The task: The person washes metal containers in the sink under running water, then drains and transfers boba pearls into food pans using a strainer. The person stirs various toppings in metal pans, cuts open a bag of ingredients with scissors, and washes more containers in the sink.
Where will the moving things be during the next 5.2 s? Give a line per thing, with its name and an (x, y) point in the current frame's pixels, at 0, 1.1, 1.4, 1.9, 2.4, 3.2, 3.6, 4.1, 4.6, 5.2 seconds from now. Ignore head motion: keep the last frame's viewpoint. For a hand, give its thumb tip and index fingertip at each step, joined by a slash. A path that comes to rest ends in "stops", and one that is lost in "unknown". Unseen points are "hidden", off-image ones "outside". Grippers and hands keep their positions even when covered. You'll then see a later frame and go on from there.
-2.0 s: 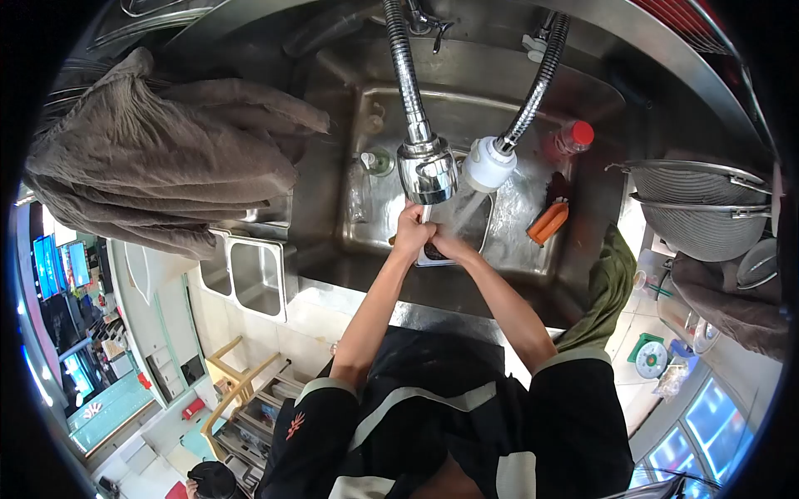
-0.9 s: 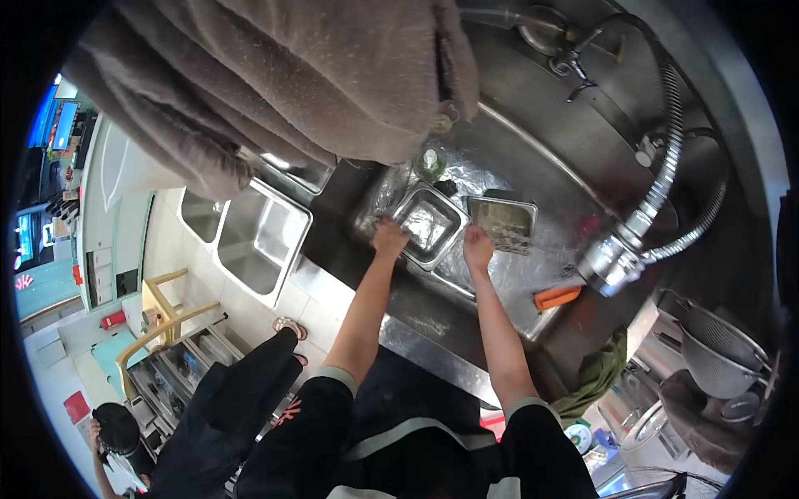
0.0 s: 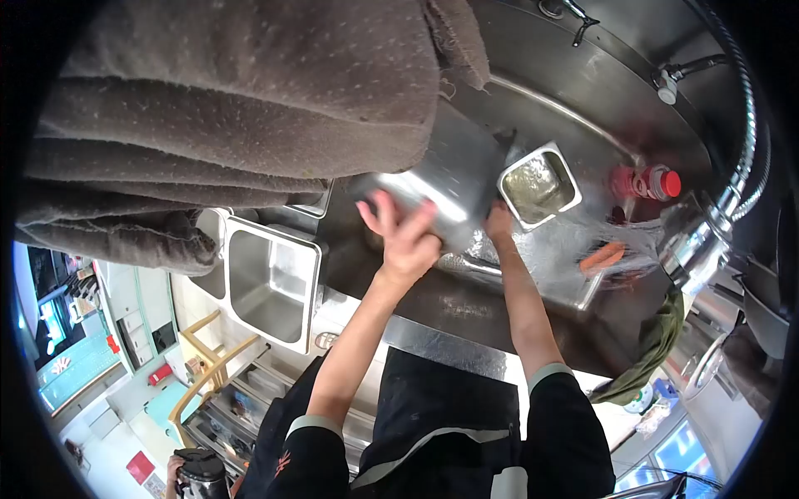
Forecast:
square steel food pan: (437, 175) (551, 191) (524, 201) (465, 201) (469, 191) (468, 191) (466, 189) (460, 208) (460, 194) (460, 195)
steel wool scrubber: hidden hidden (531, 229) (486, 224) (479, 212) hidden hidden (495, 212) (468, 218) (501, 261)
left hand: (431, 230)/(419, 245) (537, 251)/(550, 237) (510, 242)/(516, 240) (468, 220)/(454, 230) (471, 225)/(469, 208) (468, 225)/(471, 207) (468, 225)/(470, 206) (444, 188)/(447, 170) (448, 213)/(442, 171) (469, 222)/(479, 183)
right hand: (481, 215)/(493, 203) (526, 261)/(529, 251) (542, 239)/(547, 233) (481, 232)/(488, 216) (472, 223)/(473, 218) (474, 223)/(467, 219) (475, 230)/(471, 225) (495, 218)/(494, 206) (470, 226)/(467, 219) (466, 209)/(471, 209)

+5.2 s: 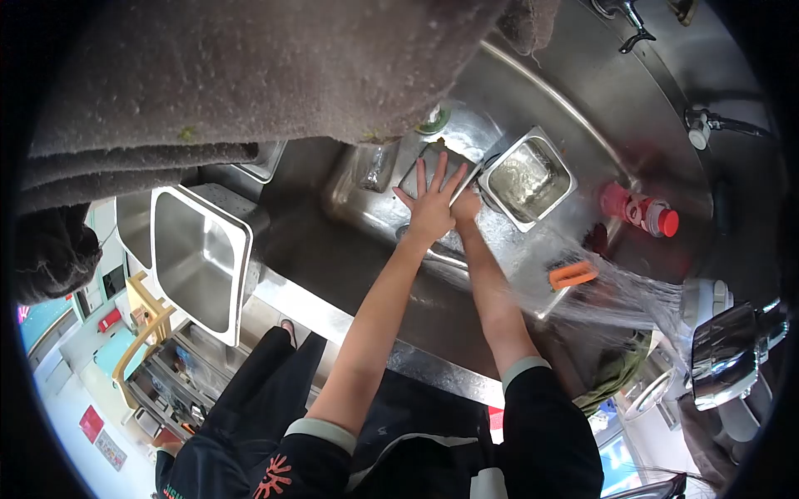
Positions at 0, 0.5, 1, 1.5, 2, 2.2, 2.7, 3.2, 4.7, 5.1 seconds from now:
square steel food pan: (439, 177) (427, 165) (604, 248) (537, 344) (519, 324) (537, 317) (593, 302) (585, 299) (391, 262) (312, 330)
square steel food pan: (527, 178) (527, 178) (527, 178) hidden hidden hidden hidden hidden (533, 183) (527, 209)
steel wool scrubber: (470, 258) (493, 307) (569, 344) (575, 344) (603, 340) (621, 345) (631, 326) (572, 278) hidden hidden
left hand: (444, 210)/(465, 169) (427, 231)/(482, 213) (577, 272)/(565, 239) (520, 319)/(516, 320) (481, 312)/(486, 302) (506, 300)/(514, 294) (573, 288)/(575, 281) (561, 273)/(563, 281) (365, 392)/(357, 410) (291, 384)/(280, 368)
right hand: (441, 191)/(446, 191) (486, 301)/(486, 293) (575, 341)/(574, 333) (586, 341)/(580, 333) (620, 338)/(610, 324) (638, 345)/(629, 330) (638, 327)/(636, 311) (556, 291)/(546, 286) (513, 221)/(514, 223) (533, 227)/(538, 220)

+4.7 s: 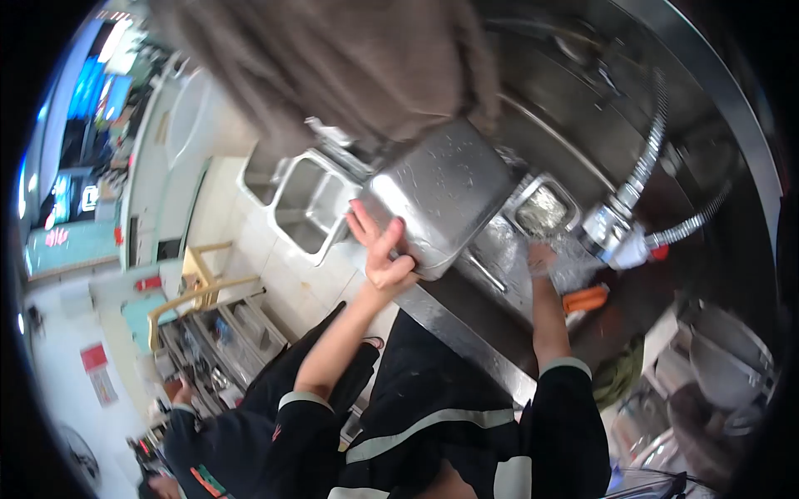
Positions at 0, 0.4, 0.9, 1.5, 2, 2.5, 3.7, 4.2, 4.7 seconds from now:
square steel food pan: (437, 197) (375, 264) (372, 270) stops
square steel food pan: (543, 210) (537, 219) (498, 252) (550, 264) (532, 216) (542, 229) (529, 225) (528, 240) (537, 248)
steel wool scrubber: hidden hidden (526, 308) (563, 336) hidden hidden hidden hidden hidden
left hand: (412, 251)/(405, 262) (352, 293)/(348, 282) (330, 314)/(305, 310) (522, 258)/(523, 251) (514, 243)/(518, 240) (536, 255)/(530, 252) (517, 245)/(529, 237) (538, 260)/(553, 251) (524, 285)/(531, 287)
right hand: (532, 244)/(533, 247) (543, 244)/(547, 240) (537, 284)/(537, 281) (557, 325)/(561, 307) (533, 217)/(535, 198) (532, 240)/(514, 233) (537, 275)/(534, 271) (510, 258)/(512, 240) (607, 253)/(588, 233)

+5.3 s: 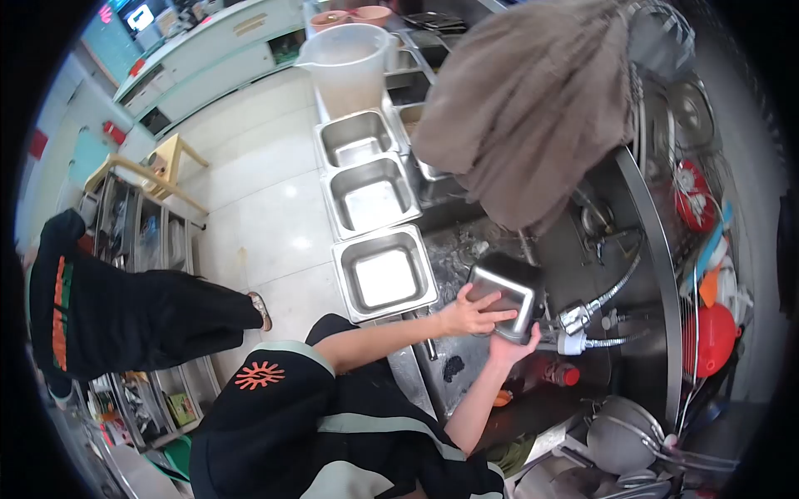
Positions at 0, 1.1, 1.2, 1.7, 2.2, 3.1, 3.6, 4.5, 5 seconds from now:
square steel food pan: (506, 297) (466, 327) (454, 328) (327, 105) (341, 88) (347, 96) stops
translucent plastic pitcher: (347, 69) (347, 60) (346, 56) (323, 25) stops
steel pan of boba pearls: (409, 120) (409, 120) (409, 120) (409, 120) (409, 120) (409, 120) (409, 120) (428, 112) (421, 40)
red-handled metal spoon: hidden hidden hidden hidden hidden hidden (358, 65) (432, 115) (431, 59)
left hand: (488, 323)/(479, 324) (312, 66)/(316, 56) (309, 59)/(314, 50) (298, 20)/(305, 8) (303, 165)/(302, 160) (272, 260)/(275, 260) (286, 119)/(292, 123) (415, 107)/(418, 112) (403, 43)/(417, 43)
right hand: (539, 325)/(528, 301) (463, 320)/(469, 319) (454, 317)/(463, 320) (285, 73)/(300, 72) (319, 85)/(322, 84) (265, 127)/(264, 121) (350, 82)/(357, 78) (428, 118)/(435, 119) (405, 73)/(421, 69)

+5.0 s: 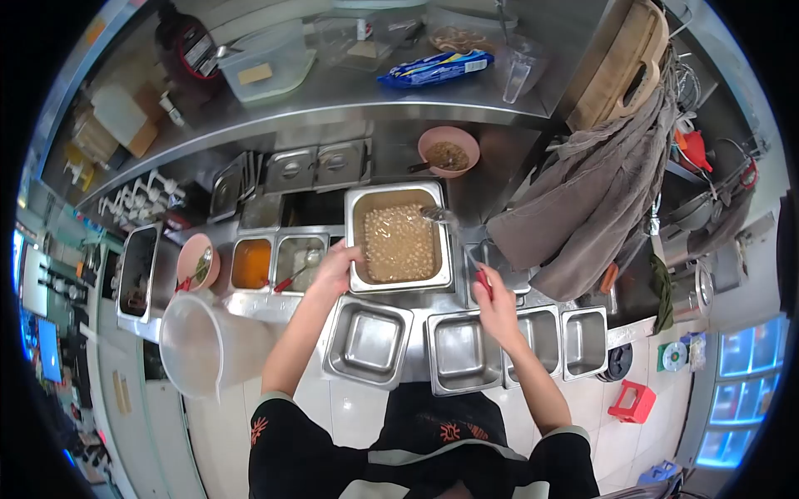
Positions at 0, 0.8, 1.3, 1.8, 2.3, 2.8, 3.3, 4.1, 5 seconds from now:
steel pan of boba pearls: (398, 237) (382, 316) (630, 318) (664, 308) (662, 307) (655, 300) (657, 295) (648, 294) (659, 301)
red-handled metal spoon: (459, 243) (624, 318) (708, 293) (687, 314) (679, 315) (687, 283) (700, 260) (612, 277) (629, 287)
left hand: (361, 259)/(366, 239) (342, 361)/(337, 335) (614, 356)/(612, 337) (657, 337)/(656, 324) (657, 334)/(655, 321) (650, 326)/(647, 312) (653, 325)/(650, 309) (643, 328)/(632, 310) (650, 332)/(644, 310)
right hand: (477, 284)/(481, 264) (635, 338)/(625, 335) (716, 315)/(716, 303) (696, 323)/(695, 312) (687, 318)/(685, 310) (700, 287)/(695, 281) (703, 280)/(706, 269) (611, 279)/(606, 269) (734, 189)/(737, 192)

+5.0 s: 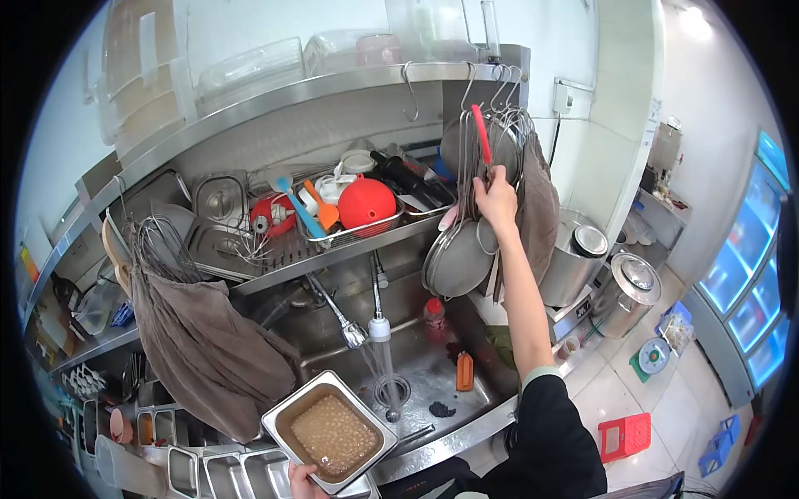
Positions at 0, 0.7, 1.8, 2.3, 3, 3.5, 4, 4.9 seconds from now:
steel pan of boba pearls: (330, 432) (321, 432) (321, 426) (324, 428) (322, 430) (322, 428) (326, 427) (357, 376)
red-handled scissors: (483, 143) (438, 110) (403, 159) (403, 159) (403, 159) (403, 159) (403, 159) hidden
small mesh strainer: (487, 235) hidden (486, 234) (464, 237) (411, 254) stops
large mesh strainer: (459, 259) (459, 259) (459, 259) (459, 259) (465, 259) (464, 268) (464, 341) (401, 401)
left hand: (312, 469)/(301, 445) (304, 472)/(292, 449) (304, 466)/(292, 440) (304, 467)/(292, 442) (305, 470)/(295, 447) (301, 464)/(294, 441) (295, 459)/(294, 435) (349, 409)/(347, 413)
right hand: (478, 180)/(493, 176) (463, 157)/(448, 124) (476, 185)/(487, 183) (443, 183)/(450, 188) (460, 192)/(474, 198) (489, 157)/(457, 158) (480, 304)/(472, 327) (426, 477)/(413, 464)

